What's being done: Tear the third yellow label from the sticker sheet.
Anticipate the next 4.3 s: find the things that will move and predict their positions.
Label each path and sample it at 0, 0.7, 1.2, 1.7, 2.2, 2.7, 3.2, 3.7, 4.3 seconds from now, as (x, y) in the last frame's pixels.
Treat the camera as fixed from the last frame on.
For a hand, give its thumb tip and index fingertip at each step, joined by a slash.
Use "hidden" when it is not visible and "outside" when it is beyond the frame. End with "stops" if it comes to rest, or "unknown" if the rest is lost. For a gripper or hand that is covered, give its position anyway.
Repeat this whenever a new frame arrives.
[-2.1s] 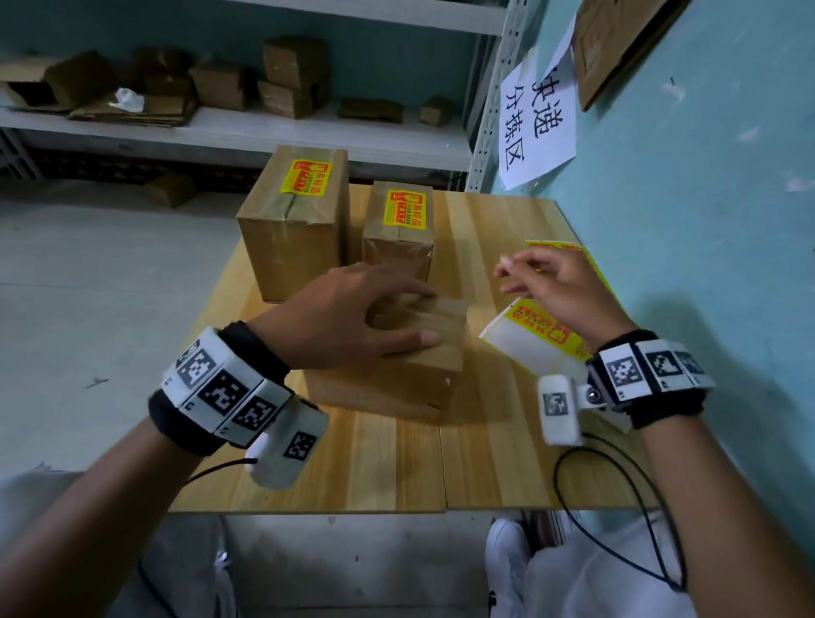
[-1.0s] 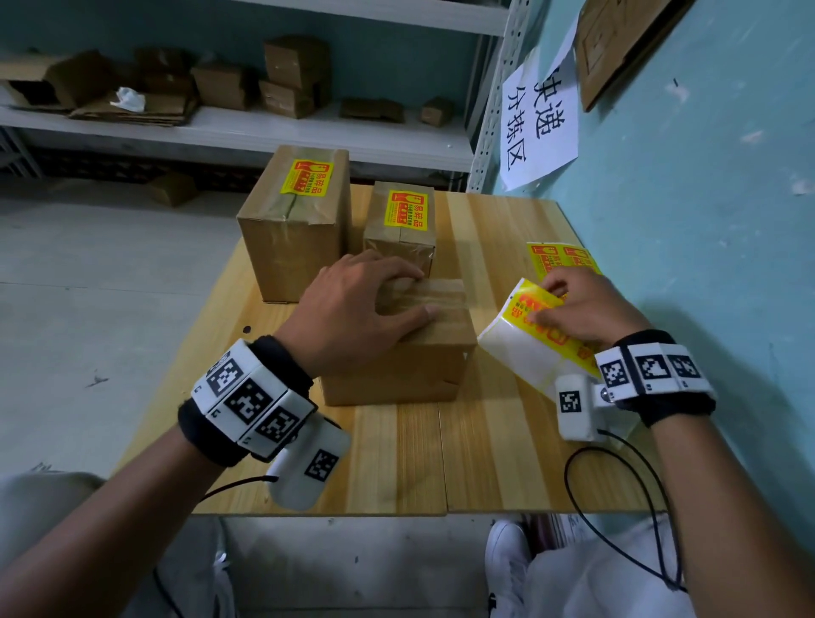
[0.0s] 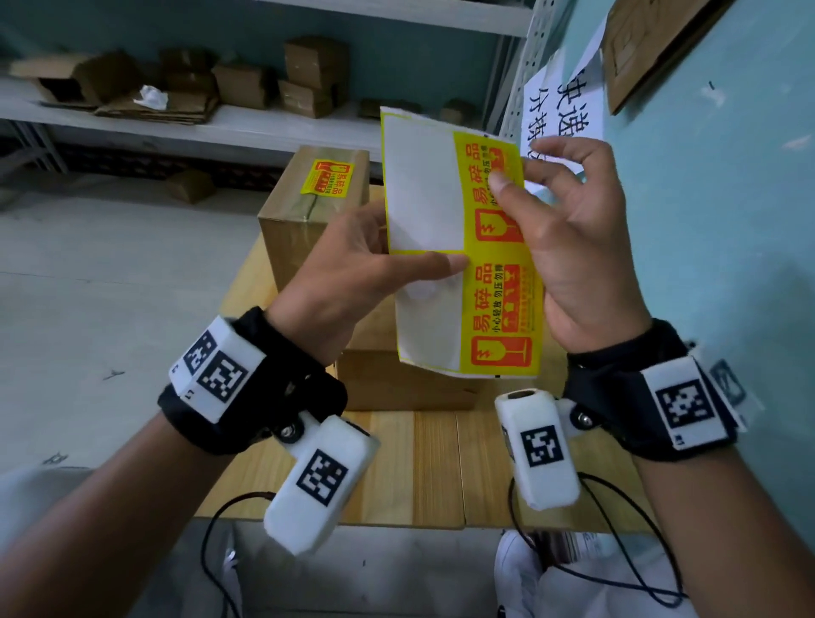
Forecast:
sticker sheet with white backing: (461, 248) (411, 259) (405, 258) (405, 258) (406, 251) (422, 238) (428, 229) (429, 226) (424, 223)
yellow fragile label: (492, 191) (441, 232) (444, 231) (443, 229) (448, 222) (478, 214) (504, 203) (521, 191) (538, 170)
left hand: (458, 266)/(457, 225) (426, 238)/(415, 217) (435, 232)/(423, 206) (433, 232)/(426, 204) (436, 233)/(428, 203) (435, 234)/(423, 186) (432, 239)/(420, 188) (426, 240)/(418, 193) (417, 239)/(409, 192)
right hand: (498, 177)/(537, 154) (429, 238)/(433, 214) (446, 227)/(445, 218) (448, 222)/(448, 219) (461, 215)/(456, 220) (510, 193)/(504, 200) (550, 179)/(541, 187) (568, 174)/(562, 183) (601, 162)/(593, 169)

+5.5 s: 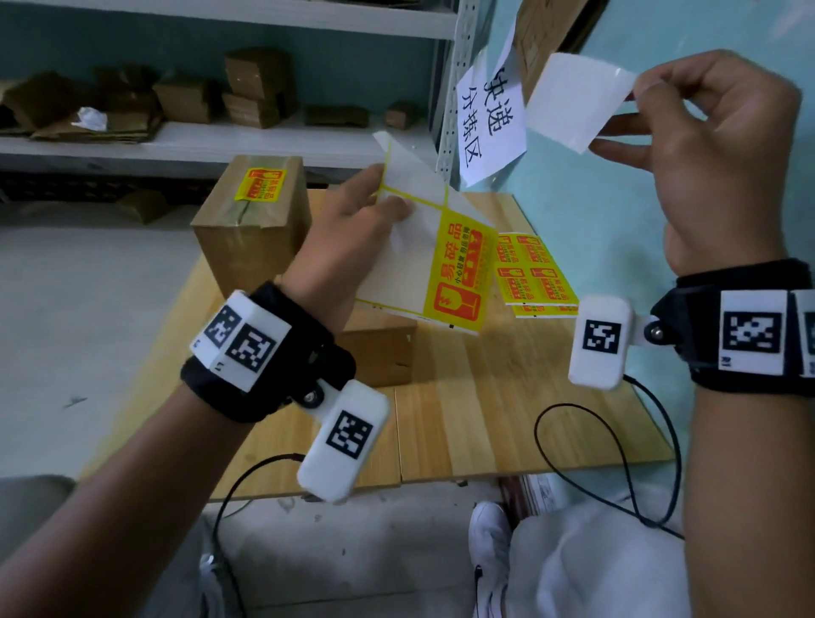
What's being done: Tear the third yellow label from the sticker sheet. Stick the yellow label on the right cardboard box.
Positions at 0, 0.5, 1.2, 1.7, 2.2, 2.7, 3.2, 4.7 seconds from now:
sticker sheet with white backing: (430, 242) (539, 288) (448, 306) stops
yellow fragile label: (577, 101) (572, 110) (469, 156) (384, 176) (339, 178) (340, 216) (337, 262) (340, 288)
left hand: (403, 206)/(424, 184) (517, 267)/(487, 225) (483, 213)/(450, 197) (376, 184)/(362, 183) (293, 179)/(286, 183) (296, 213)/(295, 217) (303, 252)/(290, 267) (307, 279)/(288, 293)
right hand: (647, 79)/(642, 89) (636, 93)/(626, 103) (499, 136)/(491, 147) (416, 160)/(411, 171) (391, 171)/(405, 183) (387, 215)/(385, 225) (377, 250)/(379, 268) (374, 284)/(383, 289)

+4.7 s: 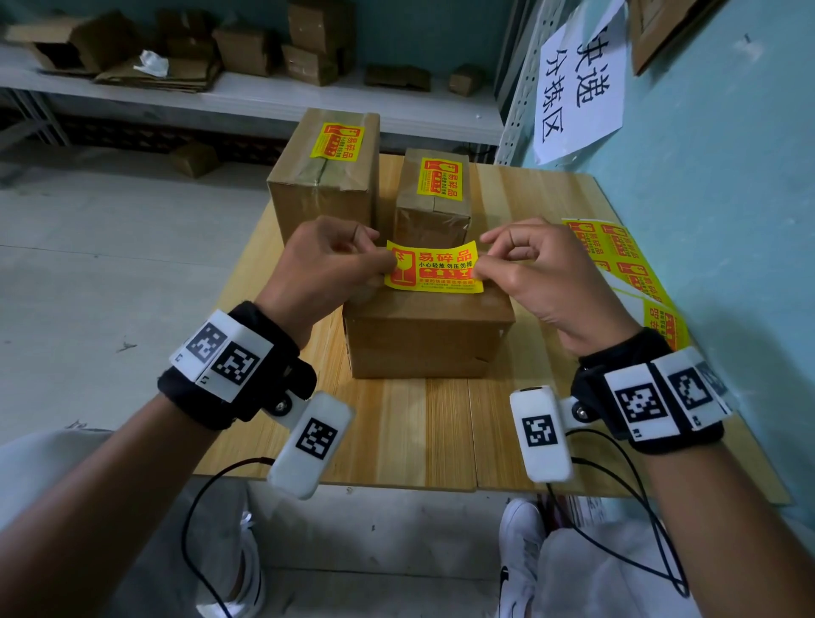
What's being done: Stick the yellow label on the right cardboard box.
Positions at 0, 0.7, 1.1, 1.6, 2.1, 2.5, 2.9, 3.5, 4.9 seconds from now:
yellow fragile label: (433, 268) (432, 267) (432, 273) (430, 272) (435, 280) (436, 282) stops
left hand: (398, 254)/(378, 268) (426, 254)/(401, 227) (406, 233)/(402, 244) (426, 261)/(414, 242) (420, 266)/(424, 242) (421, 285)/(426, 246) (396, 244)/(420, 254) (434, 271)/(431, 254) (425, 267)/(432, 258)
right hand: (468, 266)/(480, 274) (432, 260)/(461, 236) (453, 243)/(455, 254) (436, 267)/(441, 251) (450, 274)/(443, 246) (454, 302)/(442, 260) (467, 254)/(441, 267) (438, 276)/(437, 263) (454, 285)/(440, 268)

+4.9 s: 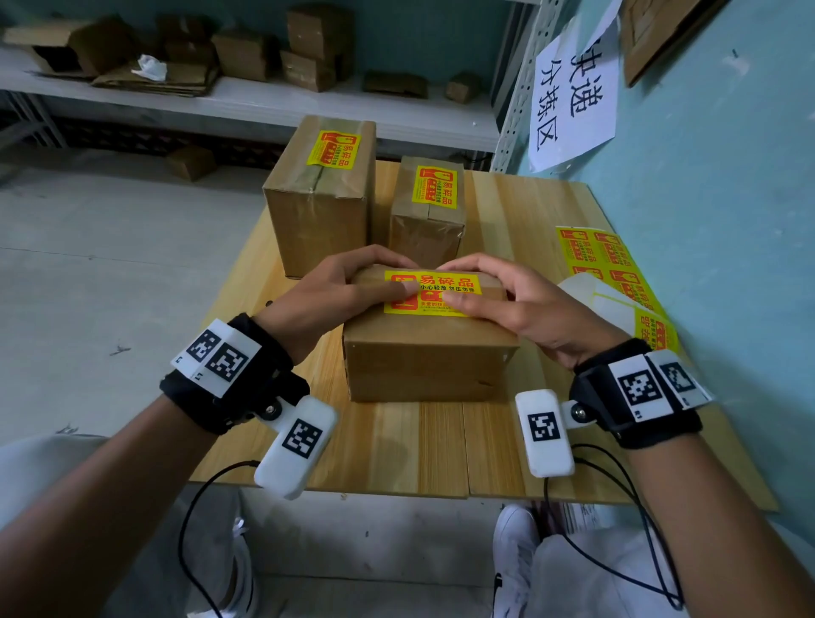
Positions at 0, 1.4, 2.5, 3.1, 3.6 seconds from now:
medium cardboard box: (429, 335) (427, 339) (429, 333) (492, 298) (580, 220)
yellow fragile label: (433, 293) (433, 295) (437, 293) (525, 255) (626, 196)
left hand: (418, 276)/(425, 266) (414, 263)/(424, 268) (360, 278)/(371, 271) (438, 213)/(438, 214) (570, 148)/(556, 129)
right hand: (447, 293)/(434, 277) (450, 270)/(435, 280) (490, 280)/(468, 290) (575, 259)/(560, 271) (665, 231)/(655, 253)

